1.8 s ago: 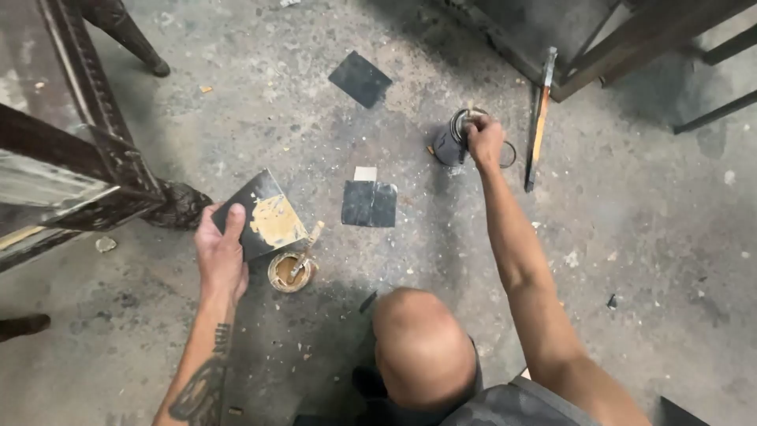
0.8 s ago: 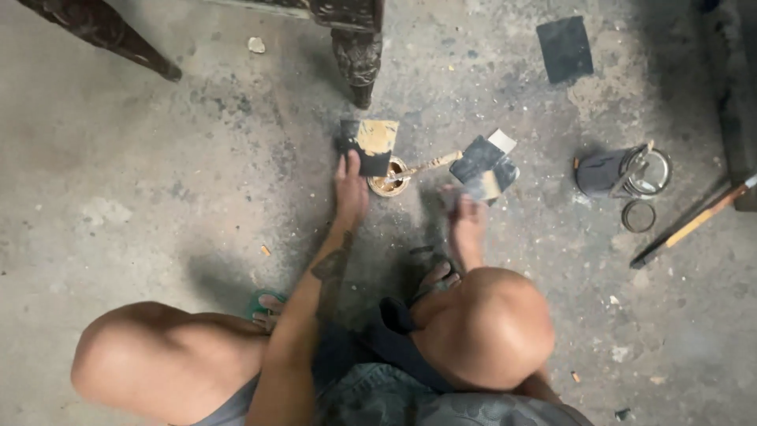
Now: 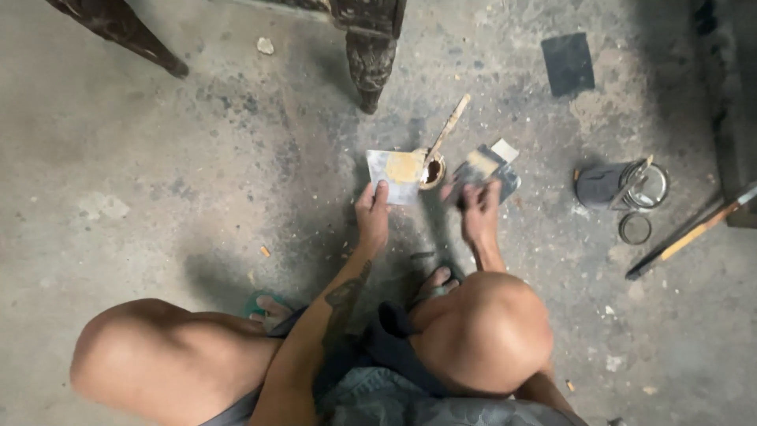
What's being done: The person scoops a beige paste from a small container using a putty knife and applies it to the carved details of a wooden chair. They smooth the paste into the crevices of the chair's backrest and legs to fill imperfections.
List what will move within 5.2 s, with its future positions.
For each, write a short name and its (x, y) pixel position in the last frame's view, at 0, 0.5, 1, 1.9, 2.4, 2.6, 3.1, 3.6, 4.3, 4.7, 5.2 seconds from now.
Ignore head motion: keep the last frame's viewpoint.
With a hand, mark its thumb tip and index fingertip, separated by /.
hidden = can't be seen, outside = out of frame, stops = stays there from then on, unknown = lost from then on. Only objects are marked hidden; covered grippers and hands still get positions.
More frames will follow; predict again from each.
wide dark metal scraper plate: (395, 175) (406, 183) (414, 180) (411, 188) (409, 173) (417, 175) stops
narrow dark putty knife: (477, 170) (431, 209) (425, 202) (434, 189) (445, 178) (432, 187) (420, 197) (425, 190) (433, 175) (440, 177) (447, 176)
left hand: (383, 184)/(381, 178) (401, 186)/(387, 177) (408, 195)/(393, 185) (412, 194)/(393, 185) (406, 186)/(405, 178) (424, 192)/(414, 172) (413, 165)/(434, 161) (413, 183)/(425, 185) (423, 166)/(430, 169) (434, 184)/(427, 160) (416, 188)/(412, 168)
right hand: (469, 185)/(477, 187) (433, 199)/(431, 210) (428, 188)/(425, 198) (440, 183)/(434, 191) (447, 189)/(447, 191) (432, 195)/(429, 182) (420, 213)/(415, 193) (421, 195)/(422, 198) (427, 178)/(425, 185) (438, 175)/(432, 180) (443, 180)/(442, 167)

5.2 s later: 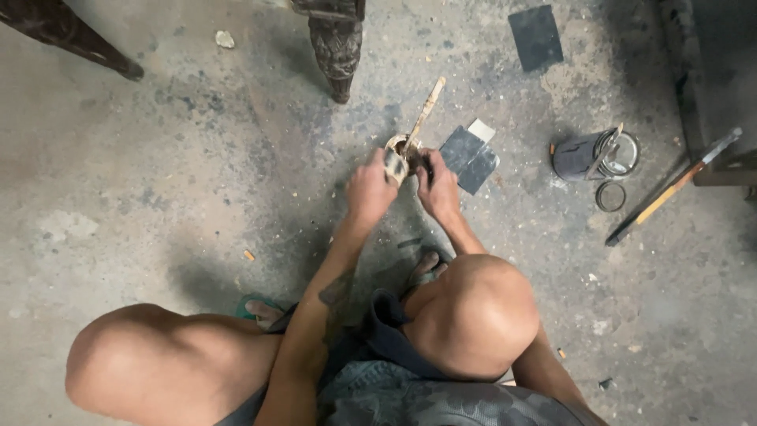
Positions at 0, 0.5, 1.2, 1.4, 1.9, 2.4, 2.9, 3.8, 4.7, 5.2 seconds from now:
wide dark metal scraper plate: (394, 164) (400, 148) (409, 156) (405, 151) (401, 164) (389, 155) (392, 155) (391, 156) (390, 176) (396, 172)
narrow dark putty knife: (422, 163) (409, 169) (431, 164) (426, 162) (409, 171) (393, 188) (396, 191) (398, 191) (409, 182) (414, 182)
left hand: (391, 179)/(385, 158) (406, 165)/(406, 167) (422, 180)/(416, 168) (405, 171)/(403, 155) (397, 159)/(399, 146) (370, 148)/(401, 149) (381, 151)/(395, 157) (385, 152)/(401, 169) (413, 164)/(419, 176) (407, 170)/(401, 182)
right hand: (419, 168)/(416, 154) (415, 186)/(405, 159) (421, 175)/(418, 159) (424, 184)/(418, 158) (401, 192)/(397, 167) (390, 200)/(388, 183) (386, 201)/(389, 188) (392, 199)/(391, 182) (403, 184)/(399, 178) (401, 179)/(401, 168)

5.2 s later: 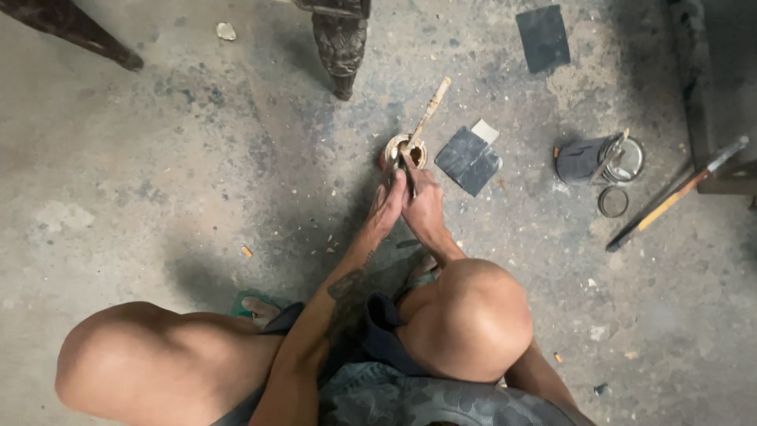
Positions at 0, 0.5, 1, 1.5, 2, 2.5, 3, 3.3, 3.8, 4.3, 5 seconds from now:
wide dark metal scraper plate: (394, 167) (392, 166) (386, 177) (415, 161) (393, 164) (356, 169) (381, 215) (381, 215) (381, 215) (374, 165) (384, 162)
narrow dark putty knife: (409, 175) (404, 166) (421, 169) (434, 171) (455, 164) (434, 168) (431, 201) stops
paste-coated stirring stick: (429, 111) (429, 111) (429, 111) (429, 111) (429, 111) (429, 111) (425, 123) (431, 145) (455, 149) (484, 159) (457, 178)
left hand: (406, 166)/(400, 178) (402, 168)/(406, 163) (403, 186)/(398, 178) (414, 181)/(411, 162) (383, 157)/(371, 154) (340, 147)/(337, 146) (406, 174)/(383, 149) (402, 172)/(385, 149) (387, 153)/(376, 155) (367, 136)/(360, 136) (382, 134)/(376, 135)
right hand: (400, 175)/(401, 164) (390, 179)/(396, 160) (418, 167)/(416, 170) (440, 164)/(439, 175) (463, 168)/(468, 167) (450, 155)/(447, 153) (411, 135)/(419, 139) (408, 147)/(418, 148) (451, 143)/(443, 151) (494, 153)/(483, 158) (449, 176)/(447, 175)

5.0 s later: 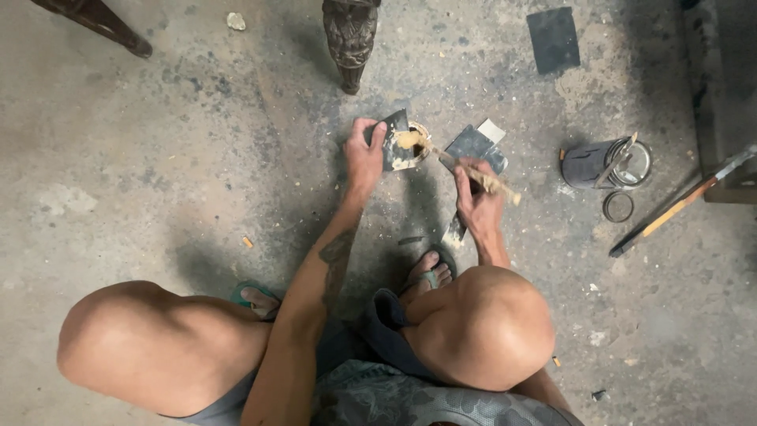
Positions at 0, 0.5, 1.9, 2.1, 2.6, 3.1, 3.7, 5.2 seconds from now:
wide dark metal scraper plate: (394, 142) (380, 144) (369, 205) (319, 206) hidden hidden hidden hidden
narrow dark putty knife: (455, 231) (455, 231) (464, 167) (505, 179) (386, 61) hidden hidden hidden
paste-coated stirring stick: (464, 168) (445, 132) stops
left hand: (389, 125)/(382, 126) (396, 137)/(373, 128) (347, 95)/(336, 90) (309, 71)/(283, 85) (282, 22)/(272, 0) outside outside outside
right hand: (454, 169)/(452, 169) (437, 165)/(444, 177) (449, 144)/(444, 131) (452, 121)/(441, 100) (427, 66)/(391, 49) (349, 28)/(303, 15) unknown

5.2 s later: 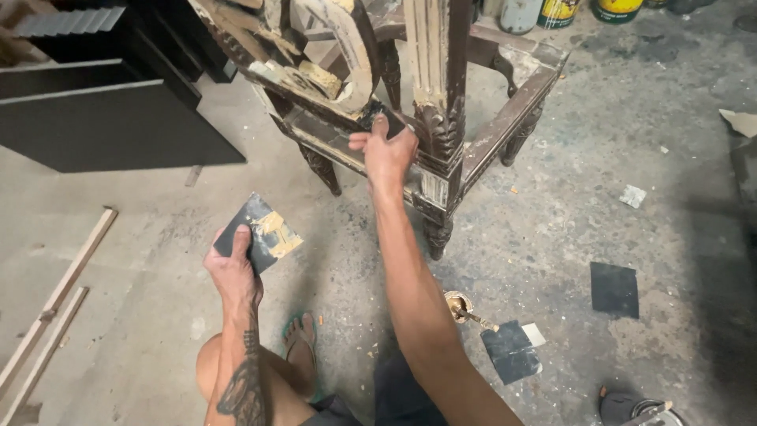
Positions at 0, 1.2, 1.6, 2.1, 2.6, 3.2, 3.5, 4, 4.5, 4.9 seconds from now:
wide dark metal scraper plate: (259, 234) (269, 235) (267, 236) (271, 234) (265, 235) (265, 236) (264, 235) (267, 233) (273, 233) (274, 230)
narrow dark putty knife: (382, 120) (379, 120) (377, 134) (368, 134) (370, 126) (378, 134) (373, 124) (378, 130) (379, 118) (373, 108)
left hand: (248, 225)/(243, 228) (261, 225)/(256, 224) (259, 226)/(255, 226) (263, 225)/(258, 224) (256, 226)/(252, 225) (256, 227)/(251, 226) (256, 227)/(251, 225) (261, 225)/(257, 222) (267, 224)/(263, 223) (268, 222)/(264, 221)
right hand: (380, 125)/(375, 117) (376, 127)/(386, 98) (372, 147)/(378, 120) (368, 144)/(371, 119) (380, 137)/(373, 134) (385, 146)/(375, 144) (375, 120)/(377, 123) (382, 135)/(373, 131) (383, 117)/(371, 114) (369, 117)/(379, 87)

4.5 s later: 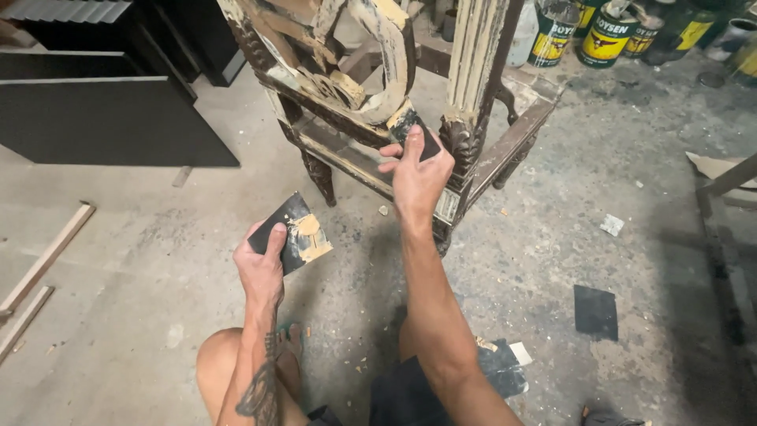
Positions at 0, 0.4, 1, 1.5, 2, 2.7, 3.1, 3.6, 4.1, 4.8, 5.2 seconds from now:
narrow dark putty knife: (412, 129) (410, 119) (405, 107) (405, 139) (412, 58) (395, 137) (417, 121) (410, 120) (411, 132) (409, 126) (406, 121)
right hand: (416, 128)/(403, 124) (407, 126)/(417, 100) (399, 125)/(406, 92) (398, 141)/(404, 110) (420, 110)/(412, 73) (393, 162)/(400, 136) (421, 140)/(429, 116) (405, 134)/(414, 108) (407, 153)/(417, 128) (406, 147)/(416, 121) (402, 139)/(413, 110)

